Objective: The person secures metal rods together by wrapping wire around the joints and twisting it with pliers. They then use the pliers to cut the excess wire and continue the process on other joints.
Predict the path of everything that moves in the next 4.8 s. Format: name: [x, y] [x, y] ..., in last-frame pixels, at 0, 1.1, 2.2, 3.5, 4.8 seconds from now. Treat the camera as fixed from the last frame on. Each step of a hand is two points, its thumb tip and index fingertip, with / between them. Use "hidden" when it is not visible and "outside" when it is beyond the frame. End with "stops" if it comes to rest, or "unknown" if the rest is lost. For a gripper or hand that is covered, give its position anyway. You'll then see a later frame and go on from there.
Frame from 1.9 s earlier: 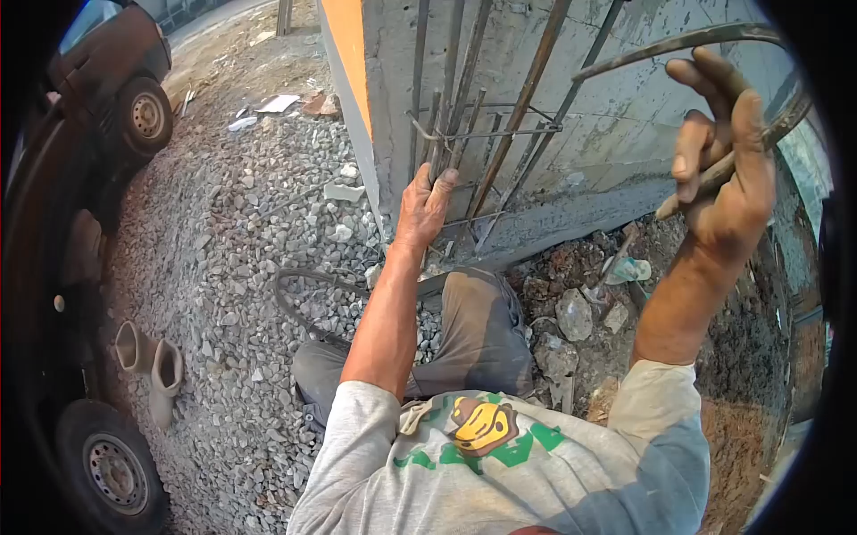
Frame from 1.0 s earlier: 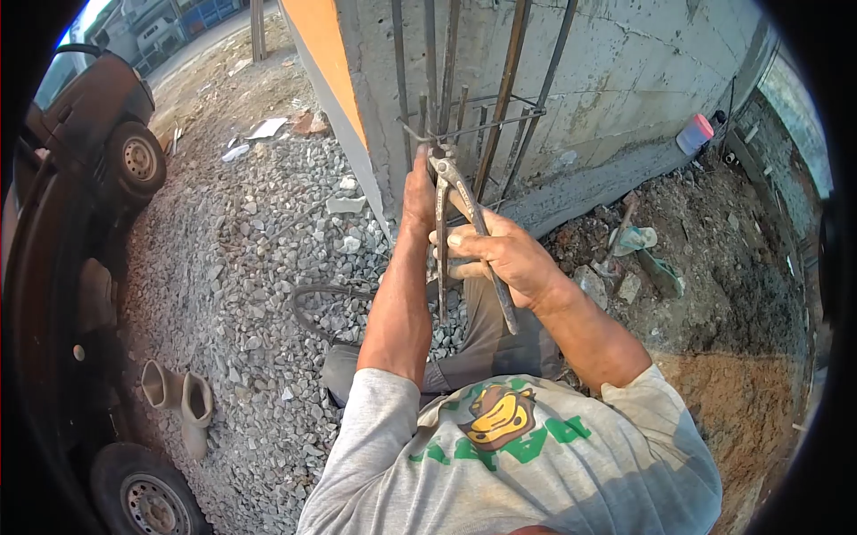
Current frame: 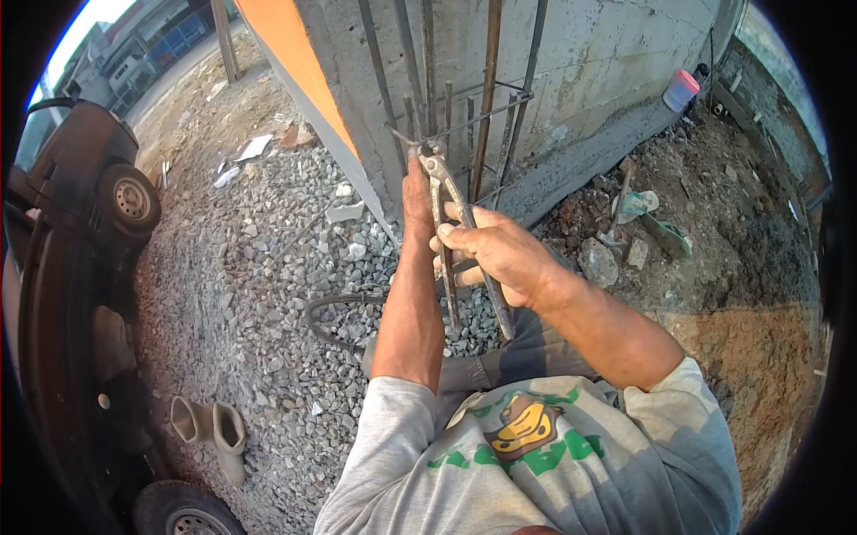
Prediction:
long-handled metal pincer pliers: [455, 221] [465, 214] [470, 206] [480, 201] [483, 187]
left hand: [410, 154]/[445, 176] [440, 178]/[438, 186] [474, 160]/[487, 188] [475, 165]/[486, 168] [488, 162]/[511, 182]
right hand: [443, 226]/[439, 231] [494, 220]/[473, 264] [512, 244]/[487, 259] [514, 249]/[489, 268] [513, 259]/[514, 230]

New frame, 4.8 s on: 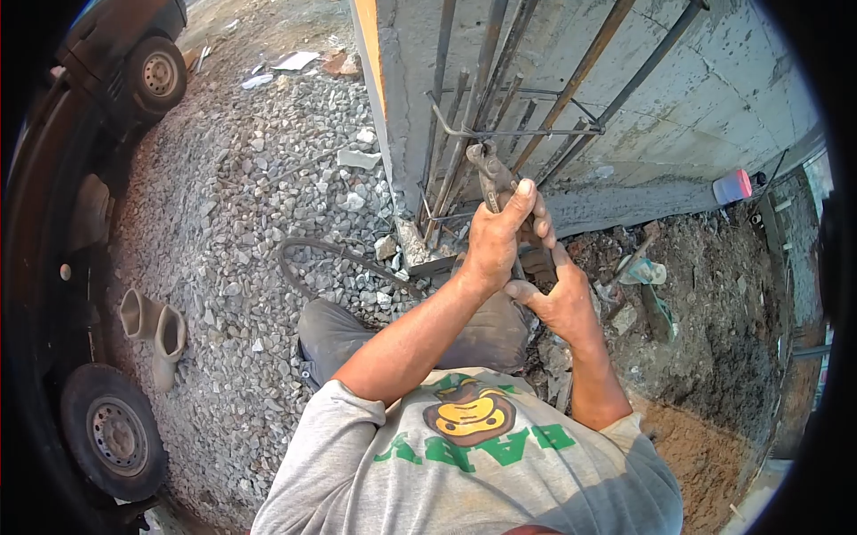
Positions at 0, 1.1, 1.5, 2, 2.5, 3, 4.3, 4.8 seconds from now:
long-handled metal pincer pliers: [509, 207] [488, 216] [503, 214] [489, 214] [539, 229] [555, 282] hidden hidden
left hand: [527, 185]/[542, 217] [509, 180]/[505, 216] [527, 217]/[496, 199] [518, 202]/[495, 215] [455, 187]/[442, 172] [465, 201]/[450, 190] [463, 174]/[452, 199] [464, 175]/[460, 201]
right hand: [506, 296]/[521, 263] [490, 288]/[481, 268] [509, 267]/[512, 281] [479, 297]/[492, 264] [514, 262]/[515, 248] [551, 283]/[539, 280] [512, 266]/[514, 267] [702, 237]/[716, 234]

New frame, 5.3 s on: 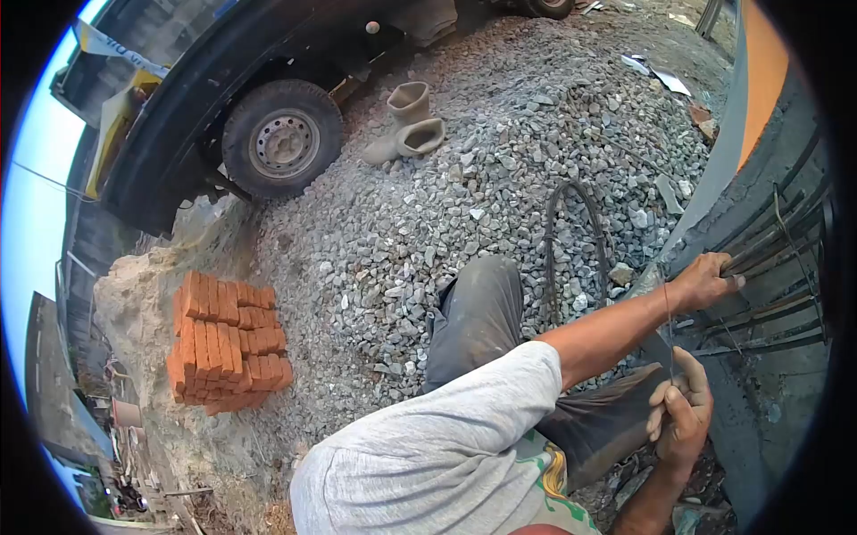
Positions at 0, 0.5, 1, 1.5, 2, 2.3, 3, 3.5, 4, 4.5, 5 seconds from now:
length of thin tie wire: [668, 334] [639, 277] [577, 254] [598, 290] [646, 307] [671, 314] [690, 310] [693, 300] [697, 290] [690, 289] [699, 295]
left hand: [738, 281]/[726, 281] [605, 206]/[640, 223] [559, 188]/[567, 193] [608, 268]/[605, 279] [644, 281]/[645, 293] [670, 278]/[667, 284] [681, 279]/[682, 292] [695, 266]/[694, 276] [684, 247]/[689, 255] [671, 262]/[676, 270] [688, 305]/[692, 301]
right hand: [676, 385]/[678, 352] [651, 321]/[647, 296] [610, 301]/[590, 285] [603, 291]/[587, 297] [656, 321]/[650, 317] [683, 338]/[681, 330] [702, 335]/[703, 325] [694, 330]/[695, 318] [709, 318]/[707, 306] [703, 298]/[704, 286] [698, 302]/[694, 287]

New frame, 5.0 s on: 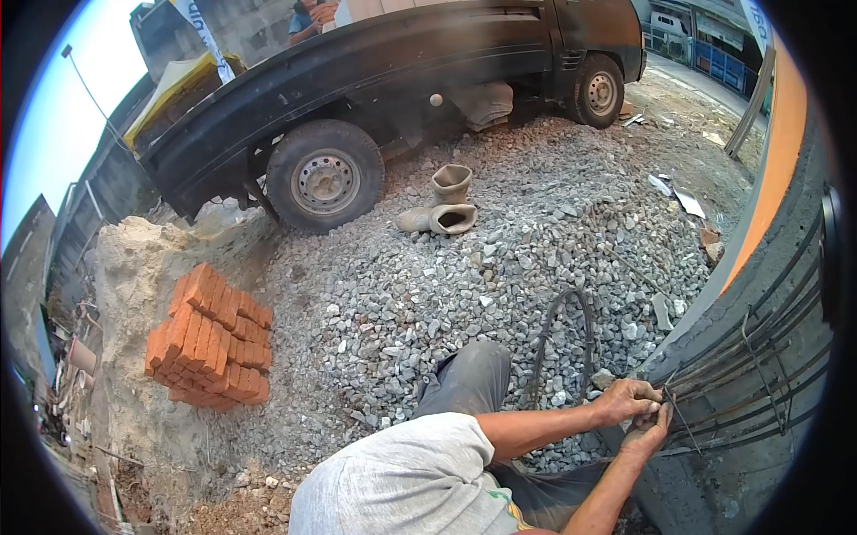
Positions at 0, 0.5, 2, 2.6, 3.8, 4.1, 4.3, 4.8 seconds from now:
length of thin tie wire: [667, 399] [666, 400] [645, 413] [656, 414] [649, 408] [646, 421] [645, 424] [656, 410]
left hand: [654, 405]/[659, 402] [653, 417]/[669, 398] [667, 391]/[668, 383] [670, 391]/[669, 385] [667, 391]/[662, 383] [663, 396]/[662, 381] [661, 380]/[661, 371] [667, 372]/[661, 374]
right hand: [666, 406]/[665, 393] [659, 411]/[657, 400] [631, 431]/[645, 416] [678, 409]/[677, 409] [674, 387]/[674, 380] [671, 396]/[669, 383] [672, 394]/[670, 381] [652, 421]/[660, 415]

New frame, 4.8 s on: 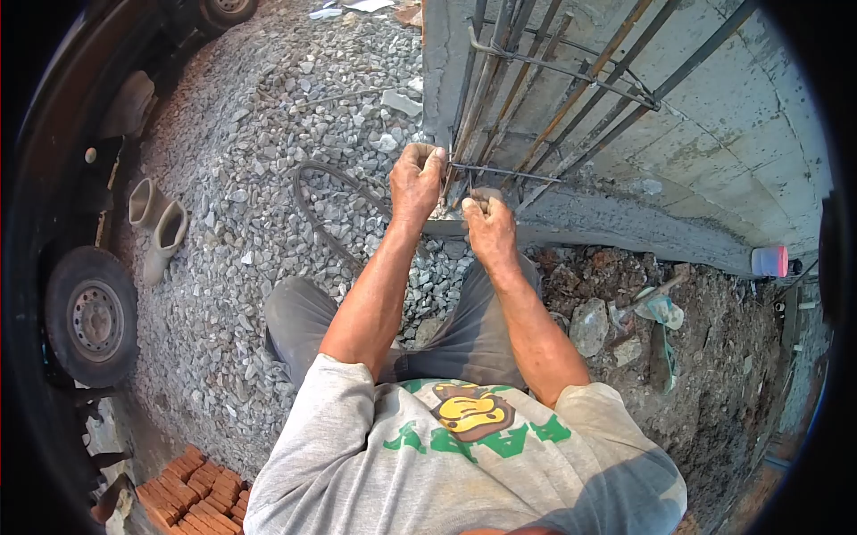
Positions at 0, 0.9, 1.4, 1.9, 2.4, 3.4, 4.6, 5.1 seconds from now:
length of thin tie wire: [467, 190] [468, 172] [463, 171] [456, 172] [446, 169] [465, 174] [442, 220] [429, 233]
left hand: [440, 151]/[437, 157] [450, 154]/[440, 157] [447, 153]/[440, 158] [447, 149]/[439, 156] [441, 145]/[438, 157] [459, 169]/[444, 171] [453, 165]/[451, 173] [455, 163]/[471, 187]
right hand: [473, 203]/[478, 189] [481, 175]/[475, 162] [475, 179]/[473, 169] [463, 184]/[483, 161] [456, 170]/[473, 152] [502, 205]/[519, 184] [449, 268]/[449, 241] [425, 274]/[428, 247]

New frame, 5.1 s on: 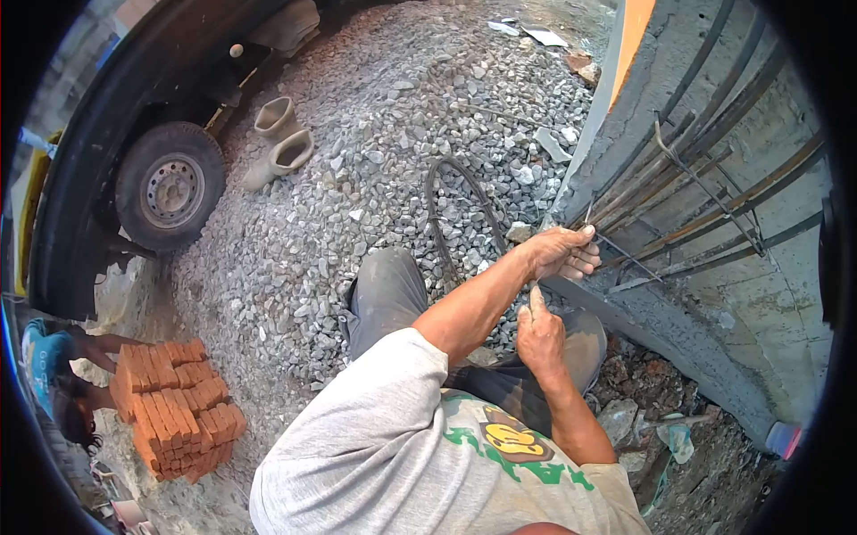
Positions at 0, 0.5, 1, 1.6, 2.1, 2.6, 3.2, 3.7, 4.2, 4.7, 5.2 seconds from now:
long-handled metal pincer pliers: hidden hidden hidden hidden hidden hidden [635, 361] [571, 303] [576, 295] [571, 305] [565, 302]
length of thin tie wire: [542, 274] [531, 283] [529, 299] [578, 247] [589, 243] [578, 236] [577, 232] [579, 246] [579, 243] [574, 272] [574, 264]
left hand: [591, 226]/[592, 252] [597, 235]/[589, 251] [596, 238]/[584, 250] [601, 244]/[579, 233] [603, 242]/[577, 244] [585, 251]/[578, 225] [581, 235]/[586, 220] [584, 244]/[588, 224] [581, 239]/[583, 227] [586, 257]/[566, 246] [596, 267]/[589, 272]
right hand: [523, 308]/[535, 286] [515, 322]/[519, 305] [500, 329]/[503, 319] [566, 373]/[569, 375] [511, 395]/[519, 393] [534, 381]/[536, 376] [623, 363]/[612, 363] [561, 315]/[560, 301] [559, 303]/[560, 288] [598, 289]/[559, 307] [532, 341]/[537, 343]

